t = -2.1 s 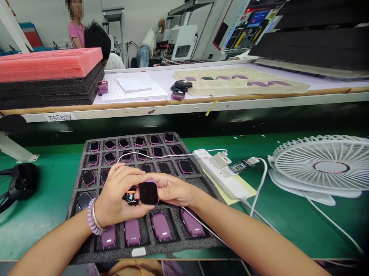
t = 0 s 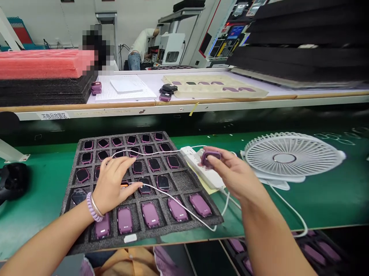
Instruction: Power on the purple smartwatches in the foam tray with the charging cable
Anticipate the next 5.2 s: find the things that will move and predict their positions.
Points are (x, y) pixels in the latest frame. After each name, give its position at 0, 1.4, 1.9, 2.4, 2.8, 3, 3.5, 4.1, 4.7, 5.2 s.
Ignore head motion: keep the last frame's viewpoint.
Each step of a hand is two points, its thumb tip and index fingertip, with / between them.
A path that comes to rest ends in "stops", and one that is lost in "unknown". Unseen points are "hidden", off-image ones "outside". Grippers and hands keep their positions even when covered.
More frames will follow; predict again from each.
purple smartwatch: (211, 158) hidden (144, 187) stops
purple smartwatch: (200, 205) (200, 205) (200, 205) (200, 205) (205, 216) (204, 210) (201, 208) (197, 206) stops
white charging cable: (157, 153) (144, 159) (130, 183) (139, 179) (146, 175) (145, 176) (147, 175) (146, 174) (136, 179) (147, 174)
white charging cable: (212, 229) (232, 184) (236, 215) (241, 253) (240, 250) (249, 252) (249, 246) (227, 175) (230, 195) (233, 213)
left hand: (140, 181)/(135, 160) (100, 199)/(100, 203) (66, 238)/(64, 241) (72, 234)/(76, 222) (68, 226)/(77, 217) (69, 226)/(79, 218) (69, 224)/(80, 216) (73, 222)/(80, 215) (81, 217)/(84, 219) (104, 224)/(106, 219)
right hand: (203, 155)/(201, 150) (131, 183)/(132, 187) (136, 179)/(138, 184) (212, 209)/(208, 210) (215, 212)/(213, 219) (208, 199)/(204, 207) (206, 198)/(202, 202) (196, 212)/(191, 218) unknown

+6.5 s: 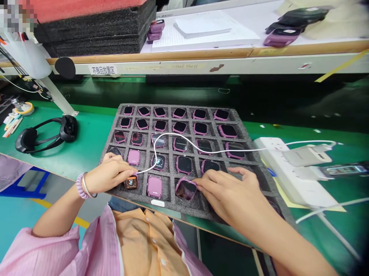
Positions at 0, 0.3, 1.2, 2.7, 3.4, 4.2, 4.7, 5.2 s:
white charging cable: (193, 144) (196, 145) (202, 141) hidden hidden hidden hidden hidden
white charging cable: (323, 210) (345, 202) (337, 205) (279, 243) (283, 249) outside outside outside
left hand: (134, 171)/(135, 179) (144, 174)/(145, 176) (157, 169)/(157, 178) (178, 241)/(183, 237) unknown
right hand: (205, 180)/(197, 188) (201, 181)/(193, 190) (201, 182)/(193, 188) (336, 200)/(321, 202) (275, 173)/(282, 164) (248, 142)/(237, 145) (223, 127)/(208, 131) (212, 128)/(201, 138)

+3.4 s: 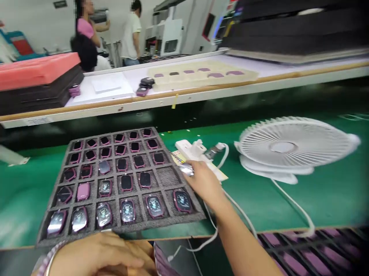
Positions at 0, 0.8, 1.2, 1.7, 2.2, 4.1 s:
purple smartwatch: hidden (112, 167) (112, 169) (112, 172) (120, 168) (166, 172)
white charging cable: (213, 228) (195, 176) (195, 175) (195, 174) (201, 179) (206, 223)
right hand: (183, 170)/(184, 162) (123, 165)/(116, 169) (110, 158)/(109, 161) (101, 162)/(107, 167) (116, 163)/(114, 167) (204, 183)/(202, 178)

